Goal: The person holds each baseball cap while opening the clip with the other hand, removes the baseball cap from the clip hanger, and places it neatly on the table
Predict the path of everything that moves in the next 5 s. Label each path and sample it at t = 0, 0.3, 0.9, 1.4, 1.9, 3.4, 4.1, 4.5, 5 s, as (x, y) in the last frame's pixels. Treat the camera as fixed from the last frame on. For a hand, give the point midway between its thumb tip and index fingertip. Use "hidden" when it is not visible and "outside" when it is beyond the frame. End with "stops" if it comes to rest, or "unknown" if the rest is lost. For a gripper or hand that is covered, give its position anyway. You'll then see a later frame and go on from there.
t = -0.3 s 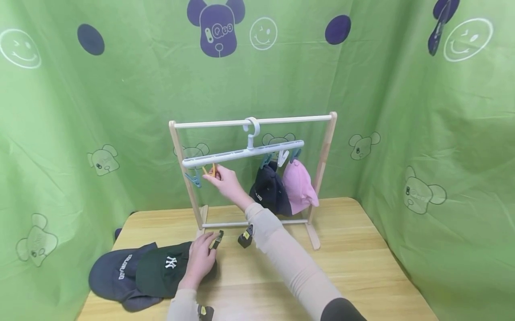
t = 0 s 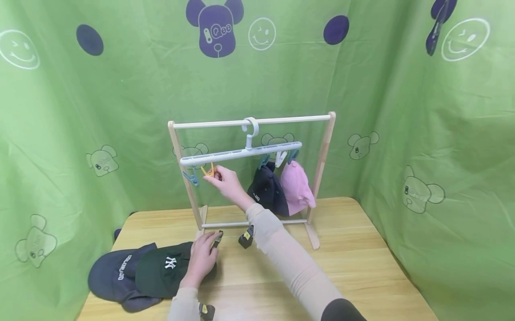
pale blue clip hanger: (245, 152) (241, 153) (240, 152) (239, 152) (239, 152) (239, 153) (237, 154) (234, 154) (232, 154)
left hand: (231, 238) (231, 237) (234, 232) (241, 222) (248, 212) (259, 194) (259, 192) (259, 187) (261, 186)
right hand: (221, 178) (221, 176) (229, 175) (243, 173) (257, 168) (269, 164) (267, 164) stops

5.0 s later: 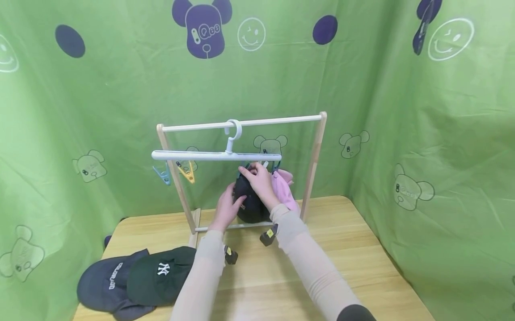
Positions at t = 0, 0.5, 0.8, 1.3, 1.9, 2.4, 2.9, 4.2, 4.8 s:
black baseball cap: (250, 198) (249, 205) (247, 208) (244, 209) (239, 211) (237, 211) (237, 212) (234, 215) (232, 217)
left hand: (254, 187) (252, 189) (250, 191) (246, 194) (240, 195) (238, 195) (238, 196) (236, 201) (233, 203)

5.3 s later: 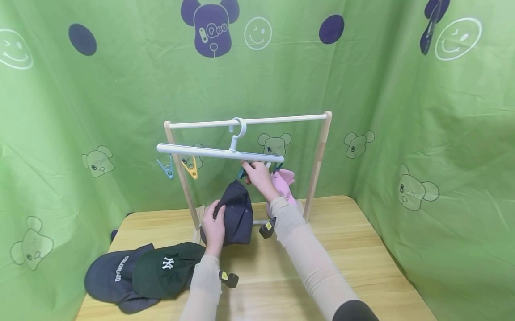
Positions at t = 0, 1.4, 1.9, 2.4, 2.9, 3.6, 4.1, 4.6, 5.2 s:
black baseball cap: (233, 215) (225, 228) (223, 234) (218, 239) (214, 244) (212, 251) (213, 254) (213, 258) (213, 260)
left hand: (235, 203) (229, 214) (226, 218) (223, 223) (221, 226) (222, 232) (225, 236) (228, 238) (232, 241)

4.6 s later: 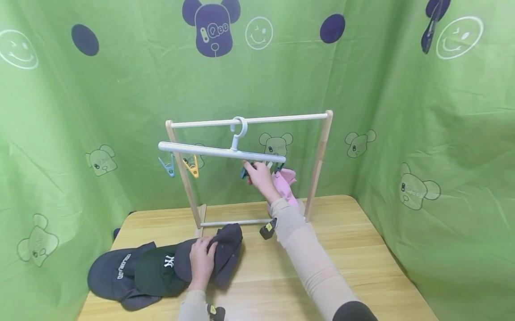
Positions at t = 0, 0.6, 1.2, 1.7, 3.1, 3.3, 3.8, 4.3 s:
left hand: (229, 237) (233, 240) (234, 240) (236, 242) stops

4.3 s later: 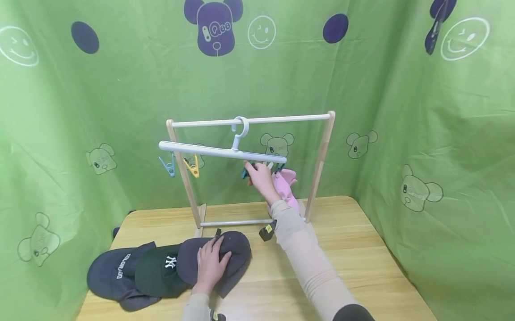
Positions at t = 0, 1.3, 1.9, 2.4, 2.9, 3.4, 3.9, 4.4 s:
left hand: (240, 242) (248, 225) (250, 216) (252, 210) (259, 204) (267, 199) (270, 197) (271, 198)
right hand: (258, 167) (259, 168) (263, 166) (276, 167) (289, 169) (294, 165) (291, 163) (288, 164)

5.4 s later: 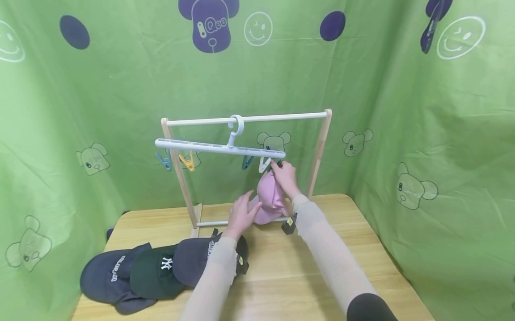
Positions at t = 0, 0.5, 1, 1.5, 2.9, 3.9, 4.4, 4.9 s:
pink baseball cap: (271, 197) (269, 197) (270, 198) (269, 201) (257, 204) (252, 206) stops

